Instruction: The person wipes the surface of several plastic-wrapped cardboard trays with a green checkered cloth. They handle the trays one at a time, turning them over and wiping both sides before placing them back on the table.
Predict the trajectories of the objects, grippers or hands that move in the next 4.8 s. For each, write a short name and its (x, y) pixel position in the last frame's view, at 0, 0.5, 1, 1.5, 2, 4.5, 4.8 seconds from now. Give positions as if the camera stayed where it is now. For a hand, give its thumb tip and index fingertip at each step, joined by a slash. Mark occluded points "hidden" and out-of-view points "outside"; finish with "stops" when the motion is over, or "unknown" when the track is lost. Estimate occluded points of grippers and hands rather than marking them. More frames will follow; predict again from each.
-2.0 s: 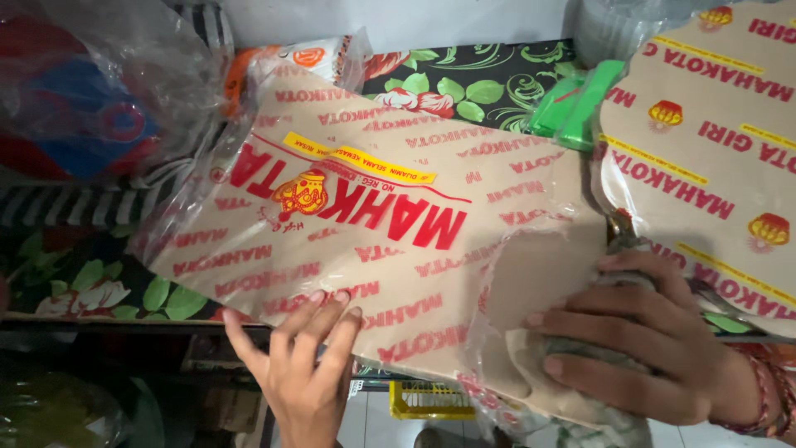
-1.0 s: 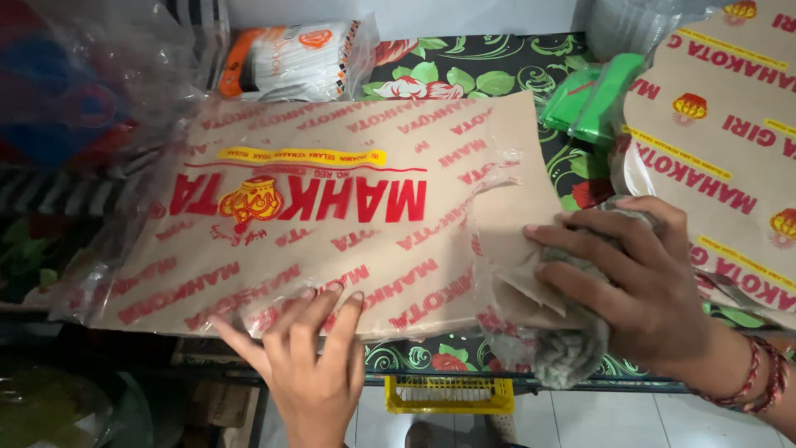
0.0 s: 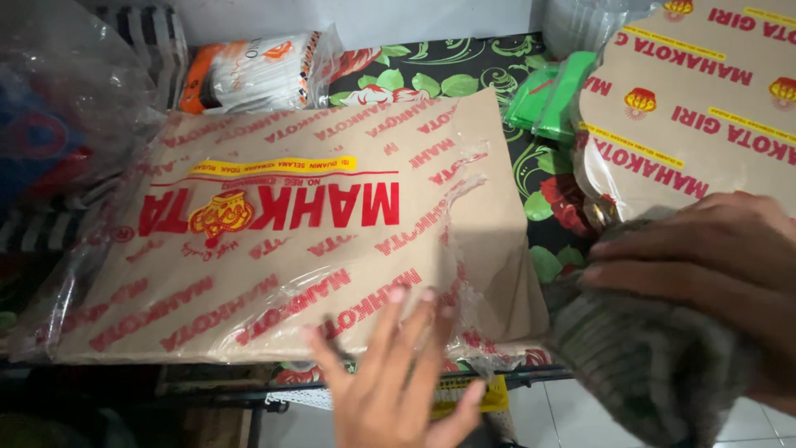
green checkered cloth: (647, 348) (632, 185) (393, 256) (407, 248) (398, 201) (341, 270) (340, 195)
left hand: (473, 373)/(436, 315) (489, 351)/(478, 322) (466, 381)/(457, 350) (383, 361)/(370, 334) (424, 317)/(401, 262) (397, 342)/(375, 348) unknown
right hand: (650, 366)/(597, 259) (587, 218)/(625, 61) (426, 312)/(385, 182) (420, 274)/(382, 229) (410, 184)/(346, 150) (404, 318)/(332, 299) (378, 236)/(323, 215)

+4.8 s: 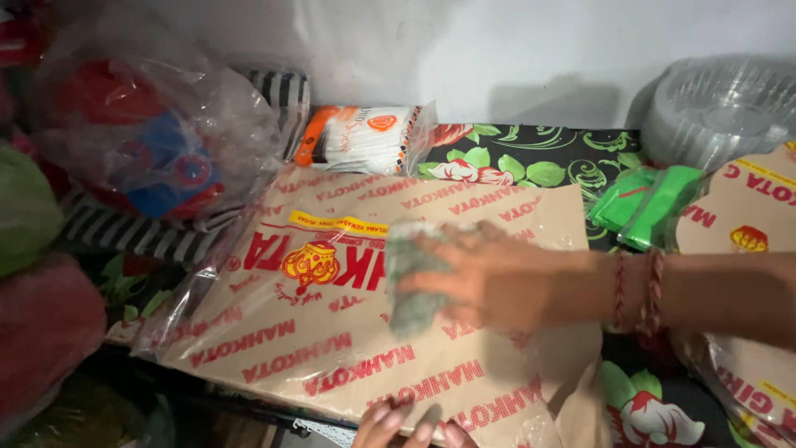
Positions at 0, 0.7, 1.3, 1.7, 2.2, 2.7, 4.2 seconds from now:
green checkered cloth: (420, 274) (351, 322) (338, 220) (441, 197) (395, 261) (533, 225) (568, 426)
right hand: (449, 321)/(402, 289) (403, 344)/(357, 316) (362, 258)/(330, 235) (449, 214)/(445, 191) (408, 307)/(379, 266) (534, 232)/(515, 196) (629, 437)/(599, 443)

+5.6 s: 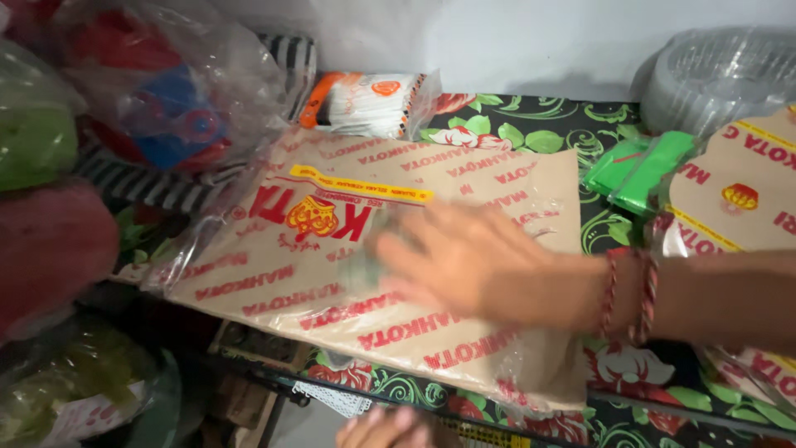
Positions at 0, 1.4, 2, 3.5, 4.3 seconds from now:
green checkered cloth: (386, 249) (452, 237) (439, 244) (506, 318) (437, 181)
right hand: (396, 303)/(381, 259) (495, 289)/(418, 263) (487, 299)/(418, 249) (578, 381)/(507, 343) (462, 207)/(448, 171)

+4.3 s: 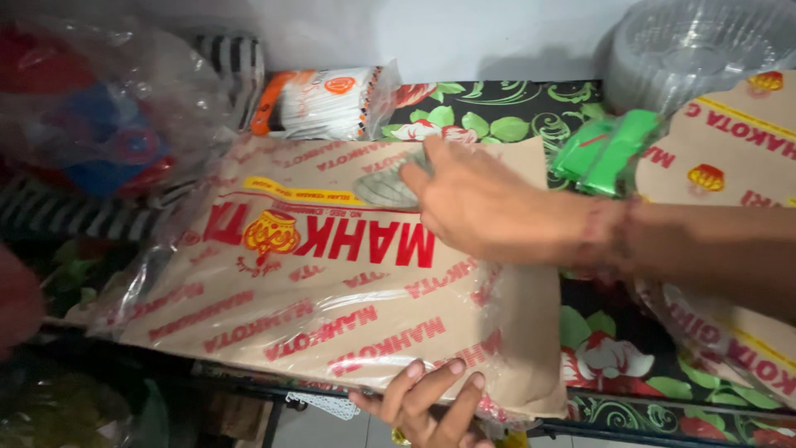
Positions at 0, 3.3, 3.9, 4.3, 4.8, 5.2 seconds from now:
green checkered cloth: (398, 184) (449, 173) (479, 314) (492, 259) (484, 314) (475, 273)
left hand: (486, 444)/(480, 377) (485, 423)/(473, 393) (451, 442)/(450, 423) (434, 438)/(424, 376) (467, 401)/(437, 380) (472, 385)/(441, 342)
right hand: (427, 210)/(410, 172) (469, 230)/(425, 188) (490, 408)/(453, 345) (467, 323)/(447, 274) (460, 381)/(456, 329) (452, 331)/(453, 287)

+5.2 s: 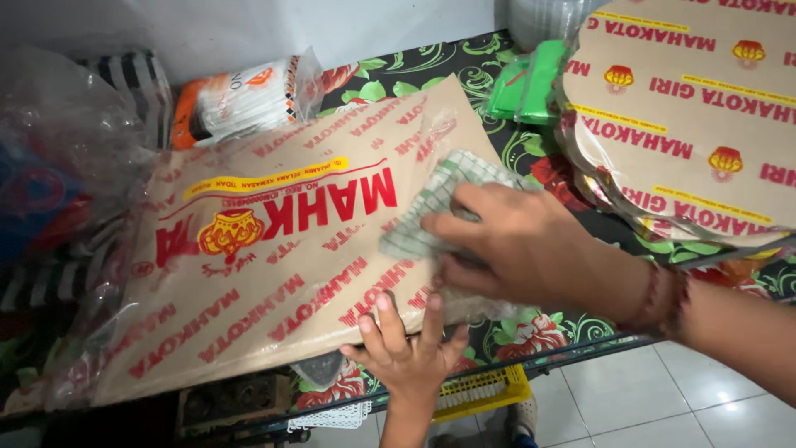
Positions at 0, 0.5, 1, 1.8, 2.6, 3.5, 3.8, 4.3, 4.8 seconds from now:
rectangular plastic-wrapped brown Mahkota pack: (306, 231) (300, 230) (298, 225) (300, 233) (291, 234) (291, 220) stops
green checkered cloth: (448, 205) (452, 231) (448, 229) (564, 237) (608, 280) (553, 210) (592, 252) stops
left hand: (469, 327)/(430, 294) (331, 369)/(255, 347) (298, 345)/(228, 324) (433, 340)/(405, 312) (428, 341)/(400, 314) (556, 309)/(528, 254) (679, 283)/(622, 207) (648, 142)/(539, 113) (608, 131)/(548, 135)
right hand: (440, 270)/(430, 228) (474, 332)/(432, 259) (471, 322)/(426, 256) (540, 288)/(547, 244) (588, 337)/(605, 317) (553, 290)/(554, 229) (677, 296)/(722, 206) (744, 248)/outside (747, 237)/outside

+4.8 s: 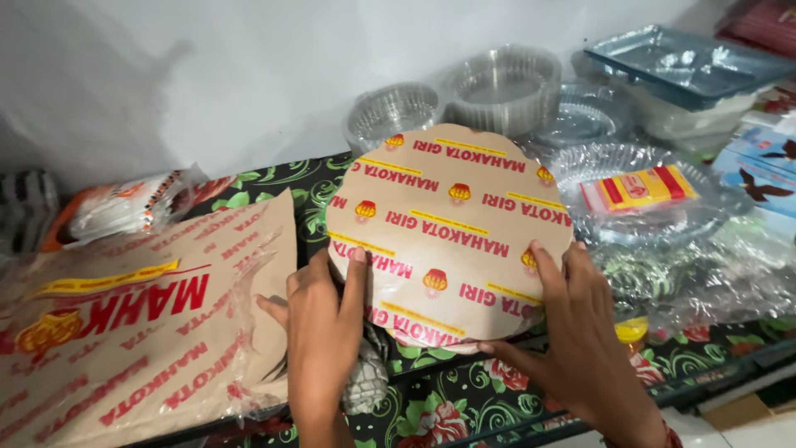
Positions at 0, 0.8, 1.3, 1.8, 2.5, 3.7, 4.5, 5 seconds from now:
round scalloped Mahakota Giri pack: (448, 231) (450, 228) (451, 234) (428, 249) (130, 342) (174, 311) (160, 313) (150, 318)
left hand: (359, 258)/(335, 254) (335, 254)/(323, 227) (388, 285)/(338, 226) (371, 326)/(299, 255) outside (150, 395)/(84, 392) (207, 368)/(64, 371) (152, 393)/(15, 407)
right hand: (492, 348)/(544, 248) (489, 345)/(540, 254) (506, 353)/(549, 255) (529, 362)/(568, 259) (334, 389)/(324, 223) (267, 345)/(250, 225) (263, 358)/(254, 273) (280, 334)/(268, 238)

